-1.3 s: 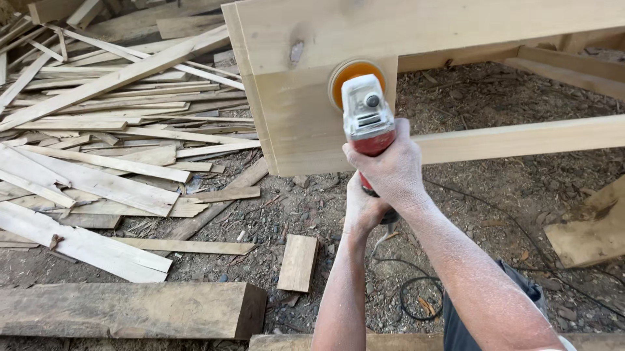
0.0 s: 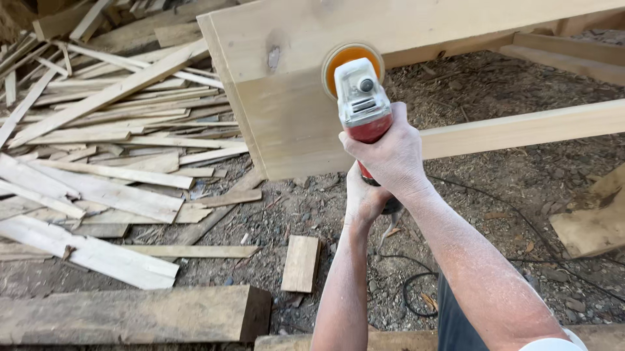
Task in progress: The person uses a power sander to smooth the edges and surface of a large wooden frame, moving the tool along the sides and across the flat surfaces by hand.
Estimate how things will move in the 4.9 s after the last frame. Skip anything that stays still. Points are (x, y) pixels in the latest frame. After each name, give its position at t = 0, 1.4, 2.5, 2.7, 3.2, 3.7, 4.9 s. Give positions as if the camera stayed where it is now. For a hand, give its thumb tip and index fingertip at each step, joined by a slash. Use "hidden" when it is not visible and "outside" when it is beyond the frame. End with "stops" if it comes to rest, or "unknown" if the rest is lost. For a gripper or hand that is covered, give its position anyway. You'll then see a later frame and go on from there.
red and silver power sander with orange disc: (363, 105) (373, 186) (257, 171) (298, 148) (287, 134) (264, 123) (521, 48)
left hand: (405, 177)/(385, 154) (403, 235)/(384, 203) (311, 206)/(300, 188) (342, 204)/(326, 183) (338, 187)/(327, 171) (318, 171)/(313, 157) (545, 143)/(508, 121)
right hand: (344, 140)/(378, 122) (351, 202)/(380, 184) (249, 202)/(275, 170) (273, 181)/(304, 155) (268, 165)/(299, 141) (251, 151)/(283, 127) (484, 83)/(528, 59)

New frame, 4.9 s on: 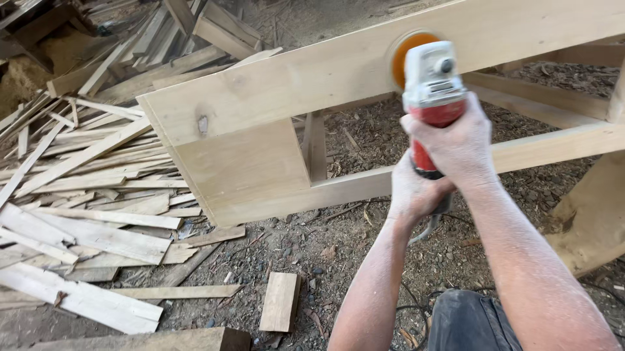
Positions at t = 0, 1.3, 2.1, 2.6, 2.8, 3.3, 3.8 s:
red and silver power sander with orange disc: (433, 94) (225, 117) (311, 83) (464, 61) (445, 66) (289, 120) (314, 168)
left hand: (466, 172)/(439, 153) (283, 180)/(276, 165) (362, 150)/(347, 133) (494, 145)/(462, 130) (477, 147)/(445, 131) (343, 180)/(328, 162) (297, 234)/(261, 200)
right hand: (408, 124)/(442, 102) (209, 154)/(242, 128) (297, 121)/(328, 98) (438, 90)/(462, 64) (419, 94)/(442, 68) (275, 155)/(303, 129) (291, 199)/(309, 174)

